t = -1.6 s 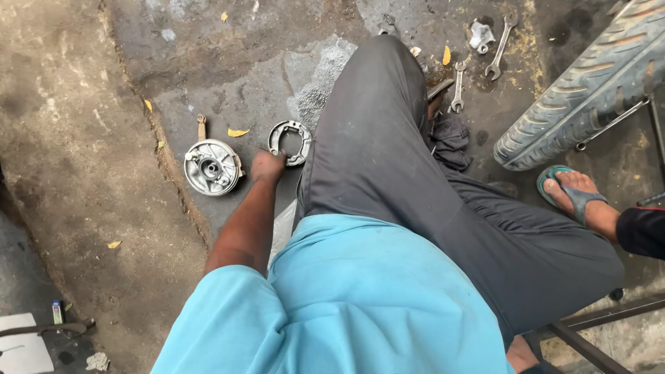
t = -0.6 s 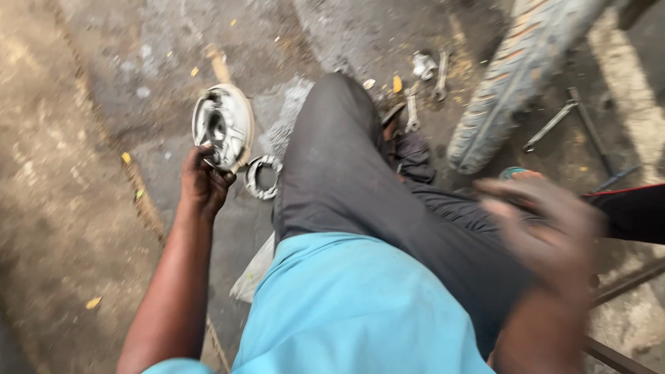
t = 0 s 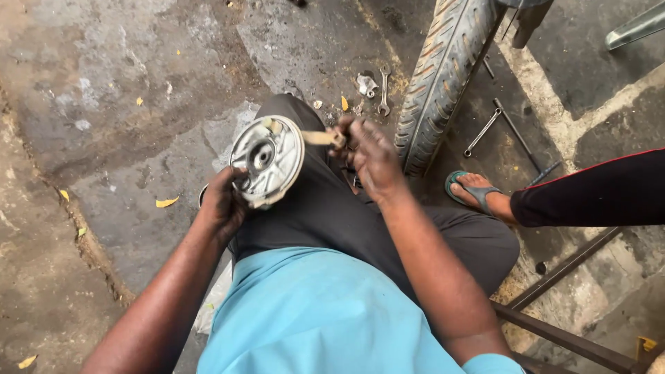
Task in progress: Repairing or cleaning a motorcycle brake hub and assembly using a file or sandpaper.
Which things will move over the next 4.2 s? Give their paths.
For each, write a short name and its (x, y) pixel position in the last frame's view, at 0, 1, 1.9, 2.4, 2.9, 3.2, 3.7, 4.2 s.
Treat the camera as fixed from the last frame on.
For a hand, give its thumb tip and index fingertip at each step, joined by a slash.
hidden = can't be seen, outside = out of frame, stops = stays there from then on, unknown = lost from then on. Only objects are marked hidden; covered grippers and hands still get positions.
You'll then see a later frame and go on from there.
round metal brake backing plate with lever arm: (266, 160) (276, 177) (300, 157) (300, 157) (296, 173) (301, 194) (317, 184) (301, 187)
ring-shaped pair of brake shoes: hidden (212, 207) (167, 146) (273, 149) (367, 170) (358, 181) (319, 184) (282, 163)
left hand: (245, 172)/(257, 164) (209, 212)/(190, 218) (180, 133)/(152, 133) (279, 127)/(273, 107) (282, 151)/(269, 145) (286, 172)/(275, 161) (300, 156)/(304, 155) (249, 144)/(264, 146)
right hand: (354, 127)/(343, 122) (319, 166)/(336, 132) (364, 160)/(375, 134) (307, 163)/(317, 105) (390, 151)/(382, 137) (381, 160)/(373, 145) (350, 163)/(337, 154) (321, 193)/(327, 120)

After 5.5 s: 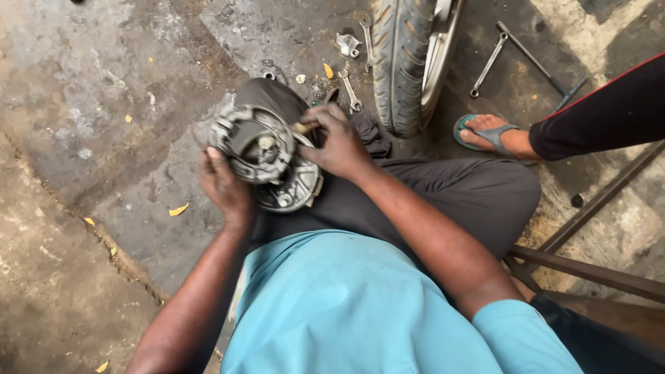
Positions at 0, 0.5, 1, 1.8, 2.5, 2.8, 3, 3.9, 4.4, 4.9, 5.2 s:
round metal brake backing plate with lever arm: (281, 175) (278, 170) (276, 143) (286, 173) (285, 166) (284, 162) (287, 161) (286, 166) (284, 167) (286, 163) (284, 160)
ring-shaped pair of brake shoes: (253, 144) (267, 151) (275, 131) (285, 160) (285, 157) stops
left hand: (211, 148)/(227, 144) (224, 140)/(235, 131) (252, 123)/(253, 113) (277, 129)/(275, 119) (279, 131)/(274, 118) (280, 129)/(275, 117) (281, 129)/(275, 116) (280, 124)/(276, 117) (279, 126)/(275, 117) (276, 130)/(271, 121) (274, 130)/(268, 119)
right hand: (301, 151)/(303, 124) (310, 121)/(306, 110) (298, 122)/(289, 87) (286, 133)/(282, 113) (289, 136)/(288, 117) (291, 136)/(289, 116) (292, 137)/(289, 117) (290, 132)/(288, 115) (291, 135)/(289, 113) stops

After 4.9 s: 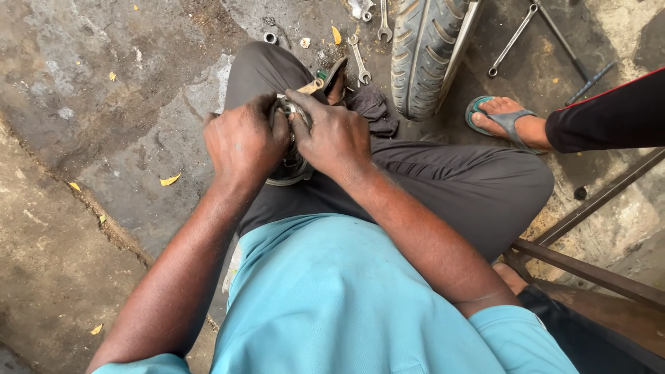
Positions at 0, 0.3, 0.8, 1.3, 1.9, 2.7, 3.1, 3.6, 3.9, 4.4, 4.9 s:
round metal brake backing plate with lever arm: (288, 148) (285, 144) (283, 136) (287, 135) (284, 139) (286, 137) (288, 139) (278, 92) (284, 92) (288, 95) (291, 103)
ring-shaped pair of brake shoes: (288, 139) (286, 135) (285, 133) (287, 131) (284, 135) (287, 134) (288, 135) (279, 91) (286, 91) (289, 94) (295, 103)
left hand: (277, 109)/(272, 98) (274, 109)/(268, 96) (268, 110)/(262, 93) (260, 109)/(257, 90) (253, 110)/(255, 94) (270, 103)/(257, 101) (275, 113)/(258, 104) (235, 79)/(227, 63) (250, 83)/(228, 56) (247, 89)/(231, 72) (235, 95)/(231, 81)
right hand: (291, 115)/(290, 92) (291, 118)/(291, 93) (302, 113)/(298, 90) (305, 112)/(301, 89) (300, 115)/(298, 92) (297, 93)/(298, 98) (286, 98)/(292, 104) (324, 104)/(323, 89) (327, 113)/(315, 98) (314, 131)/(333, 85) (314, 142)/(329, 81)

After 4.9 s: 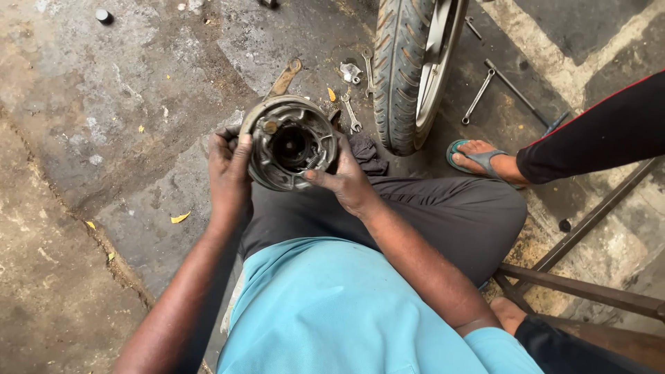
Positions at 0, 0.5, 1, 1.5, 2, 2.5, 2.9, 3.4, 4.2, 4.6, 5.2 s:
round metal brake backing plate with lever arm: (289, 143) (304, 166) (259, 179) (260, 181) (261, 147) (269, 135) (271, 135) (279, 142) (277, 136) stops
ring-shaped pair of brake shoes: (292, 143) (318, 169) (264, 182) (264, 182) (263, 145) (272, 132) (274, 133) (284, 143) (281, 138) stops
dark grey rag: (367, 157) (361, 153) (357, 150) (352, 159) (289, 142) (301, 118) (305, 131) (305, 158) (306, 152) (314, 179) (308, 150)
left hand: (243, 136)/(240, 127) (272, 162)/(258, 131) (234, 156)/(235, 166) (228, 152)/(233, 167) (255, 97)/(237, 121) (270, 92)/(243, 106) (270, 91)/(248, 106) (277, 95)/(254, 100) (286, 91)/(260, 97) (278, 89)/(255, 97) (275, 88)/(254, 95)
right hand: (308, 174)/(321, 127) (331, 186)/(323, 141) (345, 166)/(350, 159) (354, 169)/(360, 163) (291, 128)/(291, 101) (294, 135)/(295, 124) (296, 118)/(304, 112) (303, 137)/(308, 124) (303, 123)/(307, 110) (315, 172)/(314, 167) (304, 134)/(308, 129)

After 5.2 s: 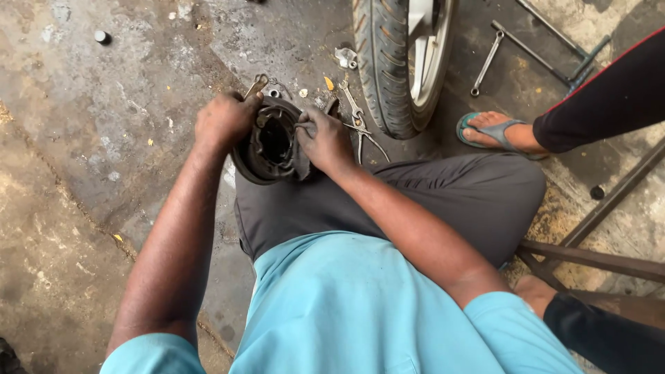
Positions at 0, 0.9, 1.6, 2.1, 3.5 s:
dark grey rag: (303, 152) (289, 167) (305, 191) (308, 192) (299, 199)
right hand: (298, 135)/(302, 128) (266, 173)/(260, 162) (281, 171)/(274, 165) (299, 172)/(290, 169) (294, 184)/(297, 174)

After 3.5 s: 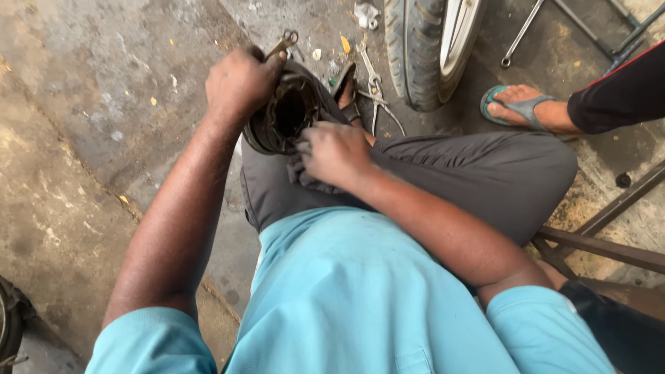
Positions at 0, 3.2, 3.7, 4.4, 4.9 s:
round metal brake backing plate with lever arm: (283, 109) hidden hidden (278, 102) (324, 145)
ring-shaped pair of brake shoes: (290, 110) hidden hidden hidden (342, 148)
right hand: (305, 153)/(309, 142) (479, 269)/(488, 249) (500, 280)/(511, 260) (522, 276)/(516, 268) (547, 231)/(541, 223)

